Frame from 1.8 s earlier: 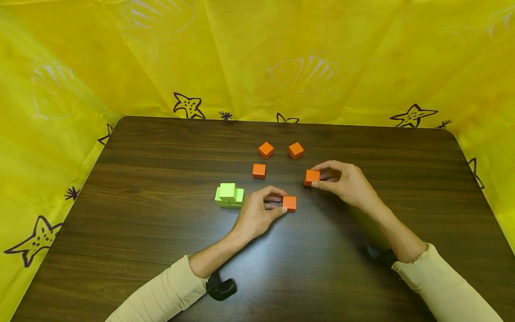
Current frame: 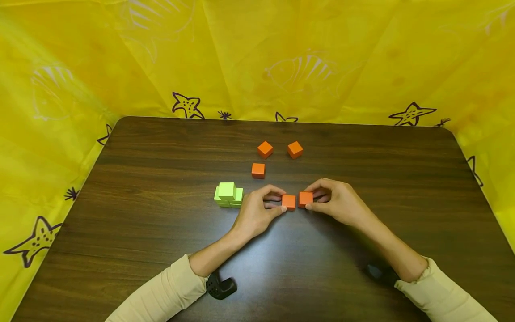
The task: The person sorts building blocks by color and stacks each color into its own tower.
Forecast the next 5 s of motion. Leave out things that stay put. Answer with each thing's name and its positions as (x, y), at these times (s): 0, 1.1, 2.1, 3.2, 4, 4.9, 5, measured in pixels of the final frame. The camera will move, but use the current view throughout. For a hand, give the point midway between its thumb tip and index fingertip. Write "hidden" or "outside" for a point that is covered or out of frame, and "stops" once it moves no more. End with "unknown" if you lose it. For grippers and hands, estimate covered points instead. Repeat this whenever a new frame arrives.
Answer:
right hand: (304, 201) (300, 204) (301, 192) (302, 155) (297, 146) (291, 148) (291, 148)

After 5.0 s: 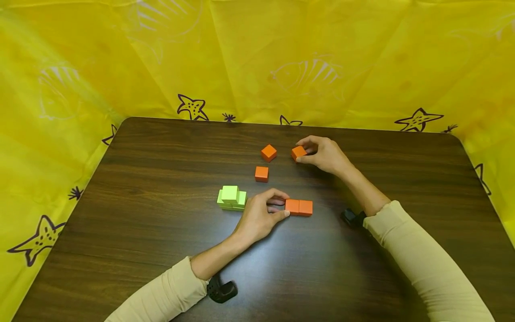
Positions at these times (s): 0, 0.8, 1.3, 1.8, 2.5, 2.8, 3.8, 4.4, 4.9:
orange cube block: (299, 153) (299, 153) (301, 153) (302, 155) (307, 157) (308, 160) (307, 174) (306, 183) (300, 193)
right hand: (295, 152) (295, 152) (296, 152) (298, 154) (304, 156) (305, 157) (304, 172) (303, 183) (298, 194)

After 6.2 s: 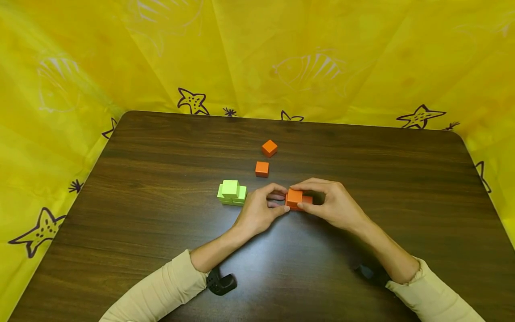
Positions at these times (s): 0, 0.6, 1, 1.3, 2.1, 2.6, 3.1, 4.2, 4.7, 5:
right hand: (293, 198) (292, 199) (291, 199) (293, 192) (291, 166) (287, 155) (282, 148) (268, 145) stops

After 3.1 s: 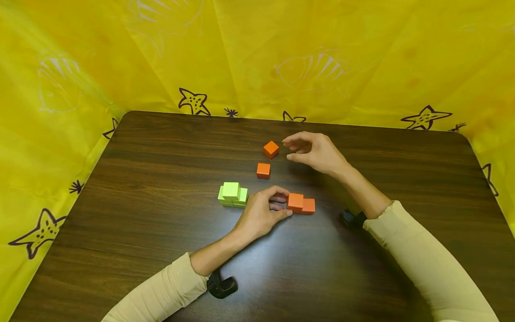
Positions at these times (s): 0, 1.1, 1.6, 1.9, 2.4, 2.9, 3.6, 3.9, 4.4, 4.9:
orange cube block: (271, 149) (271, 149) (271, 149) (271, 150) (272, 148) (275, 147) (281, 145) (284, 147) (291, 152) (301, 161)
right hand: (283, 149) (270, 146) (268, 148) (269, 149) (270, 147) (273, 145) (278, 142) (283, 144) (291, 150) (301, 160)

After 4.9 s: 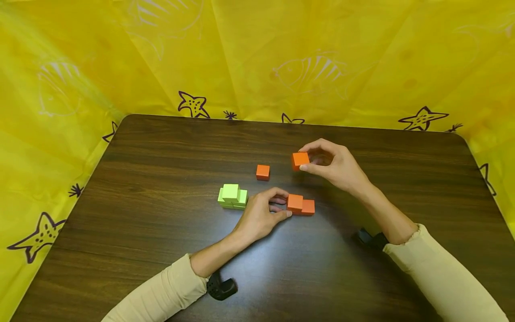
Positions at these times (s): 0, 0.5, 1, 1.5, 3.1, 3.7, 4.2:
orange cube block: (300, 161) (309, 171) (314, 186) (314, 194) (311, 203) stops
right hand: (300, 160) (309, 171) (313, 186) (313, 195) (309, 207) (307, 204) (306, 186)

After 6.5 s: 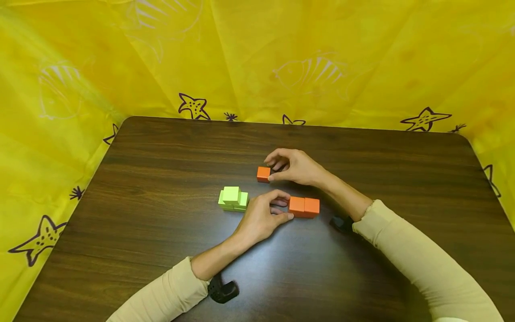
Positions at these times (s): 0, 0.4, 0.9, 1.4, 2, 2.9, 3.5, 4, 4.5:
orange cube block: (263, 174) (264, 174) (264, 174) (268, 170) (275, 166) (290, 171) (302, 180) (306, 186) (307, 194)
right hand: (264, 171) (262, 173) (263, 173) (267, 169) (275, 165) (292, 171) (304, 180) (308, 188) (309, 196)

